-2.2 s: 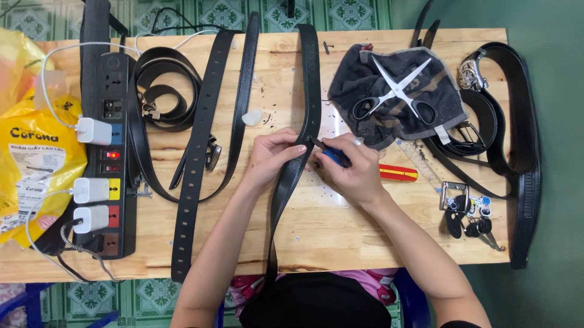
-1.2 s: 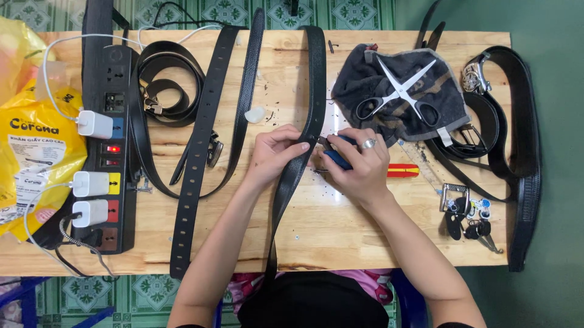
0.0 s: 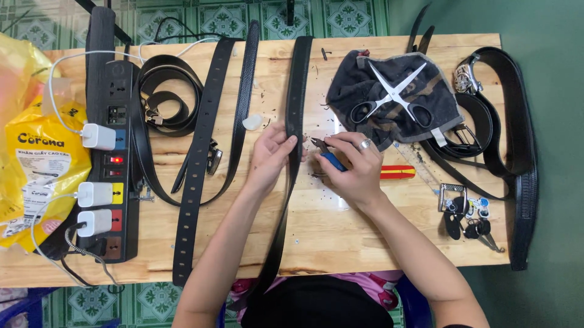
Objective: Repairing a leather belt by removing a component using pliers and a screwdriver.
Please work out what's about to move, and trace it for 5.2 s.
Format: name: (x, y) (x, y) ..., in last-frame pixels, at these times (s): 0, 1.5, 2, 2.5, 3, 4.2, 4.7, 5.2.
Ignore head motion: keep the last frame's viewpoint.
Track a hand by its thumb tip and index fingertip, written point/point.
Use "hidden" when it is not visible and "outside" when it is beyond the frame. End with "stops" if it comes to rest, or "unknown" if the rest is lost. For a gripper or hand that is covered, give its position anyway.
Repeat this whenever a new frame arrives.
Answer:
left hand: (298, 138)/(294, 125) (297, 139)/(303, 141) (300, 141)/(305, 140) (304, 144)/(307, 140) (308, 147)/(310, 139) (301, 140)/(307, 136) (308, 149)/(306, 139) (301, 140)/(307, 141)
right hand: (318, 151)/(325, 140) (320, 149)/(326, 138) (318, 150)/(324, 138) (317, 152)/(324, 140) (321, 157)/(325, 145) (318, 155)/(323, 140) (319, 153)/(322, 142) (317, 164)/(320, 154)

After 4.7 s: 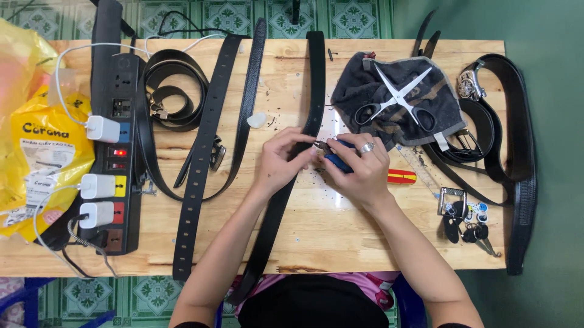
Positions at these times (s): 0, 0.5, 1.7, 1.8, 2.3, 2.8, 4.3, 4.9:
black leather belt strap: (297, 153) (302, 155) (294, 172) (295, 170) (301, 171) (302, 161) (317, 160) (304, 152)
blue-handled cutting pliers: (335, 158) (332, 166) (331, 182) (335, 182) (345, 166) (344, 161) (351, 167) (352, 157)
left hand: (312, 149)/(311, 138) (306, 140)/(312, 141) (309, 153)/(305, 136) (308, 151)/(304, 135) (318, 160)/(313, 146) (318, 155)/(316, 146) (331, 164)/(324, 160) (314, 150)/(309, 149)
right hand: (323, 153)/(327, 142) (321, 164)/(325, 154) (320, 180)/(331, 162) (326, 179)/(332, 164) (332, 166)/(338, 152) (335, 158)/(340, 145) (343, 165)/(339, 145) (356, 165)/(336, 140)

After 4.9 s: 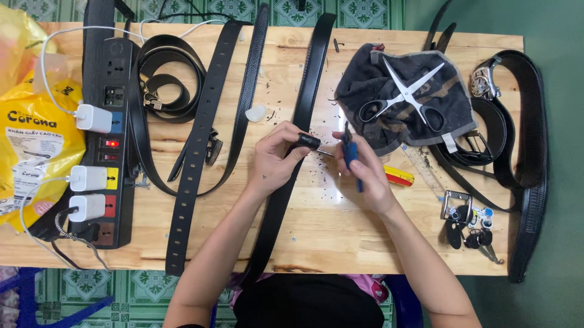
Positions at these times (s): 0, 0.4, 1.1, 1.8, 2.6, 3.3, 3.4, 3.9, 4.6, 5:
black leather belt strap: (300, 148) (300, 148) (308, 148) (313, 147) (312, 155) stops
blue-handled cutting pliers: (350, 155) (344, 168) (335, 175) (340, 178) (342, 178) (340, 182) stops
left hand: (311, 146)/(306, 144) (313, 146)/(311, 144) (322, 149)/(318, 148) (322, 149)/(319, 155) (326, 159)/(323, 157) (325, 155)/(319, 151) (324, 157)/(316, 148) (322, 159)/(322, 152) stops
right hand: (353, 164)/(335, 136) (331, 167)/(327, 166) (343, 167)/(311, 174) (344, 164)/(319, 180) (346, 164)/(330, 184) (346, 170)/(319, 184) (346, 170)/(320, 183) (342, 169)/(325, 188) (345, 170)/(324, 185) (344, 170)/(326, 189)

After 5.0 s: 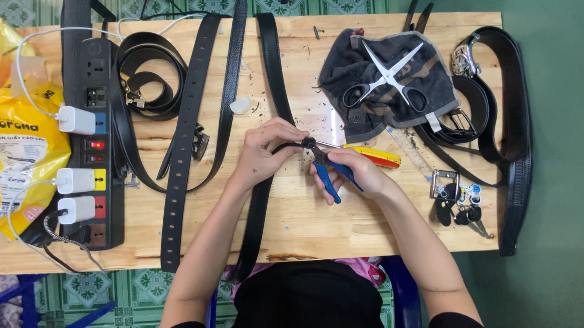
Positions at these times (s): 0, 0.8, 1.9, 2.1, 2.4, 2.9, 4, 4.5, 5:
right hand: (329, 153)/(313, 174) (325, 157)/(316, 180) (329, 166)/(323, 189) (330, 175)/(318, 196) (329, 168)/(315, 190) (329, 163)/(307, 183) (330, 156)/(310, 185) (330, 158)/(313, 182) (331, 155)/(308, 182)

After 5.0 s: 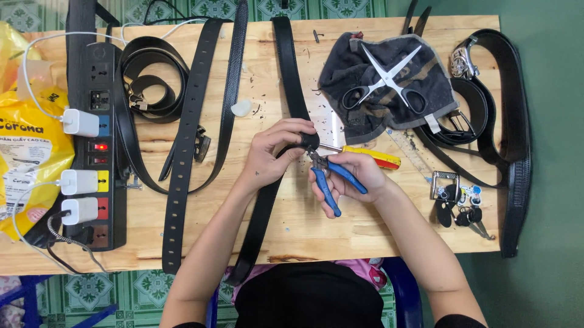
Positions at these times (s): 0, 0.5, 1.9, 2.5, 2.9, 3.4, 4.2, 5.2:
black leather belt strap: (302, 142) (304, 141) (299, 145) (291, 149) (284, 150) (281, 150) (293, 152) (303, 153)
blue-handled cutting pliers: (328, 174) (329, 171) (330, 167) (336, 160) (335, 158) (332, 159) (325, 164) (324, 170)
left hand: (310, 148)/(306, 147) (312, 144)/(306, 144) (307, 135)/(303, 132) (303, 134)/(299, 122) (295, 125)/(295, 126) (271, 116)/(288, 139) (282, 126)/(315, 140) (304, 142)/(312, 145)
right hand: (331, 156)/(308, 183) (331, 155)/(312, 177) (333, 152)/(308, 169) (340, 149)/(315, 161) (339, 147)/(315, 157) (336, 148)/(314, 159) (329, 154)/(306, 167) (327, 153)/(307, 172)

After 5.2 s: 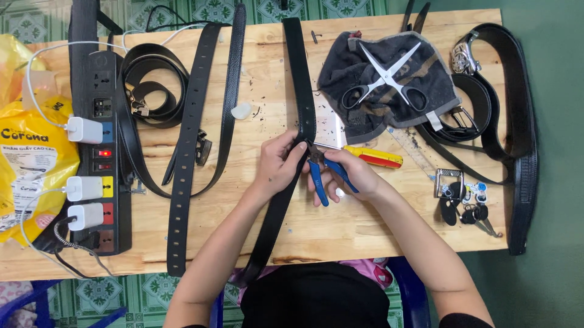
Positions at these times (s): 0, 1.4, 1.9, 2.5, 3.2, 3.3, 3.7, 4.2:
black leather belt strap: (301, 153) (308, 151) (308, 158) (296, 161) (296, 161) (296, 159) (291, 169) (286, 166)
blue-handled cutting pliers: (322, 169) (328, 169) (325, 176) (337, 162) (339, 154) (335, 155) (316, 165) (324, 161)
left hand: (301, 142)/(310, 145) (307, 147)/(313, 149) (310, 151)/(315, 150) (299, 146)/(309, 140) (296, 146)/(308, 137) (295, 144)/(307, 136) (295, 144)/(307, 139) (292, 141)/(300, 133)
right hand: (325, 153)/(305, 172) (326, 147)/(318, 183) (321, 155)/(316, 173) (323, 159)/(328, 145) (322, 161)/(326, 145) (320, 156)/(327, 140) (308, 144)/(306, 169) (325, 178)/(338, 164)

